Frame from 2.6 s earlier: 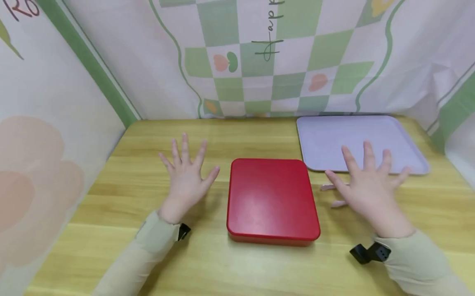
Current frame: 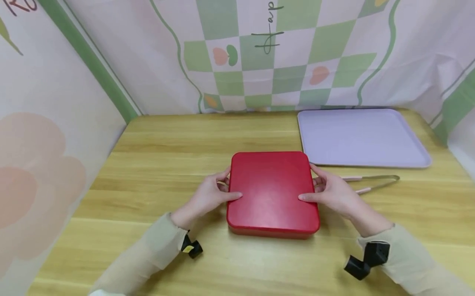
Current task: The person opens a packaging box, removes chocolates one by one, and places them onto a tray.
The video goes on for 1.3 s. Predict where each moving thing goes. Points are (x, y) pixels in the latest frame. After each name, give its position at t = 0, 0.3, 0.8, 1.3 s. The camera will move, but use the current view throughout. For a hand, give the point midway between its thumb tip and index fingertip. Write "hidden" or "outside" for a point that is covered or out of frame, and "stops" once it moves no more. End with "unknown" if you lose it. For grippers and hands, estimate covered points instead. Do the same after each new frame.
red square tin lid: (272, 190) (277, 188) (280, 184) (286, 173)
left hand: (247, 180) (248, 180) (248, 171) (247, 159)
right hand: (312, 177) (311, 171) (320, 170) (333, 163)

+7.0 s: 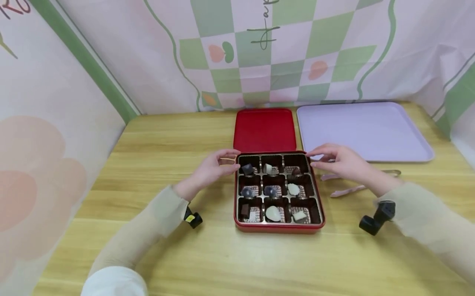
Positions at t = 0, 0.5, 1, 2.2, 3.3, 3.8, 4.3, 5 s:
pink-tipped metal tongs: (356, 183) (356, 183) (356, 183) (359, 180) (355, 175) (355, 169) (351, 161) (327, 154)
left hand: (250, 160) (249, 172) (250, 182) stops
right hand: (320, 161) (330, 168) (357, 178) (373, 180) (373, 179) (369, 169) (363, 164) (341, 154)

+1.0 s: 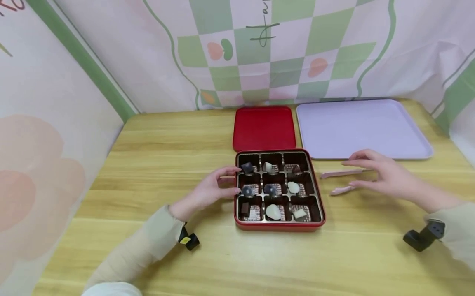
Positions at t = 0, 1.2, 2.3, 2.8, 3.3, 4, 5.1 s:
pink-tipped metal tongs: (355, 179) (359, 178) (355, 173) (356, 167) (351, 159) (328, 152) (313, 151)
right hand: (357, 176) (372, 178) (373, 177) (369, 167) (363, 162) (341, 152) (322, 153)

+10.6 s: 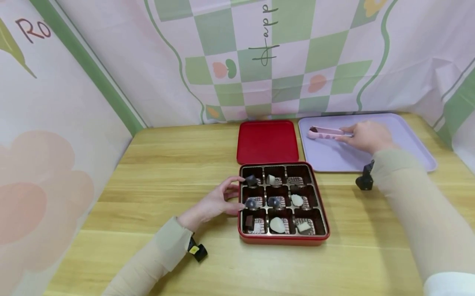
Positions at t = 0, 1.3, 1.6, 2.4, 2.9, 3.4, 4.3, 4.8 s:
pink-tipped metal tongs: (336, 134) (340, 127) (341, 128) (330, 153) (330, 172) (330, 180) (322, 186) (320, 186)
right hand: (347, 134) (356, 129) (358, 130) (347, 155) (345, 173) (345, 181) (333, 186) (330, 187)

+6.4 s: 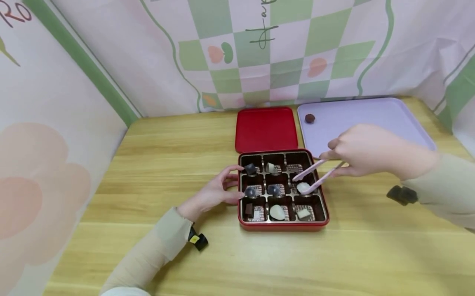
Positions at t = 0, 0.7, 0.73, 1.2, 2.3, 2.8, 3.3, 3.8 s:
pink-tipped metal tongs: (323, 170) (317, 174) (317, 174) (324, 171) (336, 141) (347, 117) (352, 113) (347, 119)
round white chocolate: (303, 187) (299, 188) (299, 188) (299, 184) (306, 142) (320, 113) (327, 108) (324, 119)
right hand: (337, 170) (333, 174) (333, 174) (338, 171) (356, 144) (367, 121) (367, 116) (362, 120)

